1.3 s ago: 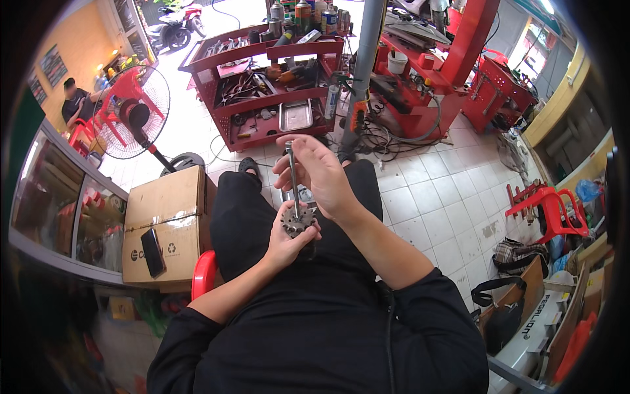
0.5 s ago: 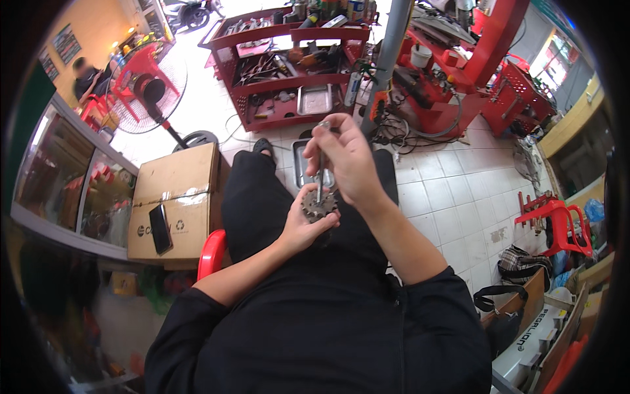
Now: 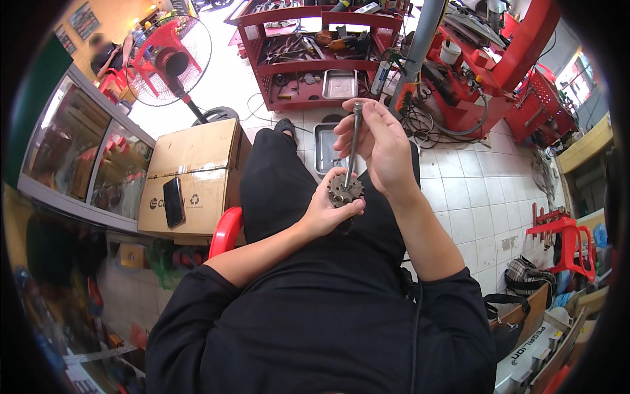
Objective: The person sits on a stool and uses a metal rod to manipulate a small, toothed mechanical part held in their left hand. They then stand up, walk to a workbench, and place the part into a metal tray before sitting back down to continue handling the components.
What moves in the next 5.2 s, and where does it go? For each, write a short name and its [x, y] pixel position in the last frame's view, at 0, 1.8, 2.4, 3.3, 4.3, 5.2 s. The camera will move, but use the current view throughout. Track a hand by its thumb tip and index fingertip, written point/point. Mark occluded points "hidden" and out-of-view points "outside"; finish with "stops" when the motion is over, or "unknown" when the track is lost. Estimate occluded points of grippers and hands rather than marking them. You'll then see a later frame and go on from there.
toothed metal sprocket assembly: [345, 192] [350, 208] [350, 208] [349, 205] [349, 206] hidden
left hand: [360, 202]/[355, 178] [344, 189]/[367, 186] stops
right hand: [370, 104]/[349, 107] [372, 102]/[358, 106] stops

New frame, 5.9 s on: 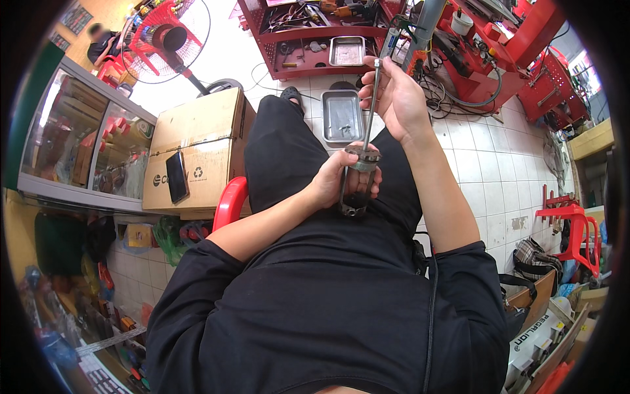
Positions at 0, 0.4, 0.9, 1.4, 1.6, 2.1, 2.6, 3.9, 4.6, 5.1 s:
toothed metal sprocket assembly: [359, 173] [358, 160] stops
left hand: [354, 156]/[376, 152] [375, 173]/[372, 147] stops

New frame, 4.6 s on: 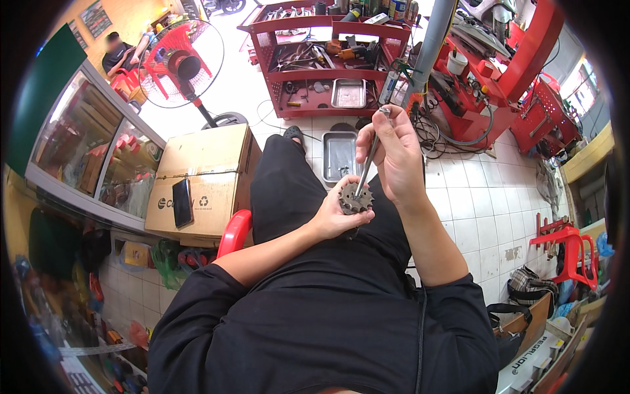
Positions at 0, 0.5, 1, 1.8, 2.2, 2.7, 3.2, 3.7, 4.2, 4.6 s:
right hand: [384, 115]/[365, 110] [390, 111]/[370, 113] [386, 113]/[369, 113] [378, 117]/[373, 111] [378, 119]/[388, 123] [378, 120]/[374, 115] [387, 113]/[381, 108] [383, 118]/[381, 104] [379, 119]/[380, 106] [391, 114]/[394, 93]

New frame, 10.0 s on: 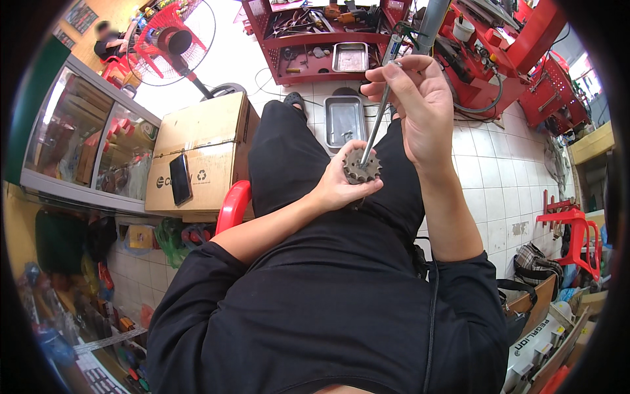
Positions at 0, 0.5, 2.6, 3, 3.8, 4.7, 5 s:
right hand: [398, 66]/[388, 57] [393, 71]/[386, 65] [410, 67]/[391, 66] [410, 68]/[390, 64] [412, 68]/[390, 67] [402, 69]/[386, 70] [402, 69]/[379, 67]

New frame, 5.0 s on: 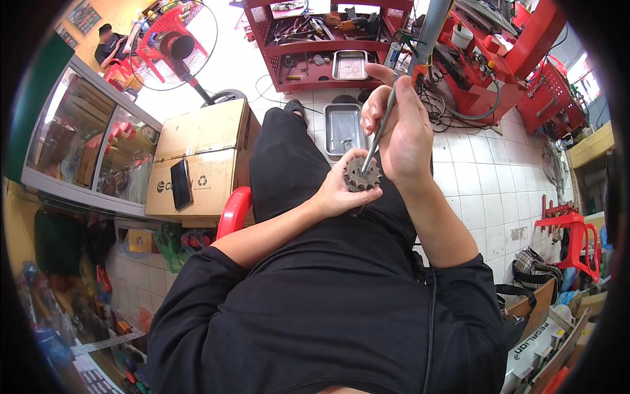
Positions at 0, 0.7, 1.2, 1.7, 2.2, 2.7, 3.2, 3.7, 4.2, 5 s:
toothed metal sprocket assembly: [362, 175] [363, 178] [364, 178] [364, 178] [363, 178] [363, 178] [363, 177] [365, 179] [369, 177] [388, 155]
long metal rod: [382, 125] [382, 125] [384, 123] [385, 126] [383, 124] [385, 125] [388, 124] [391, 128] [402, 129] [423, 100]
left hand: [379, 193]/[373, 163] [380, 196]/[374, 165] [380, 197]/[374, 167] [380, 197]/[374, 168] [380, 196]/[374, 167] [380, 196]/[374, 168] [379, 195]/[374, 165] [381, 198]/[377, 167] [376, 192]/[379, 164] [404, 158]/[397, 145]
right hand: [401, 78]/[378, 77] [405, 79]/[384, 76] [409, 80]/[385, 72] [411, 80]/[386, 75] [409, 79]/[381, 75] [414, 77]/[390, 76] [423, 79]/[388, 71] [432, 80]/[396, 74] [455, 74]/[420, 78] [453, 50]/[437, 54]

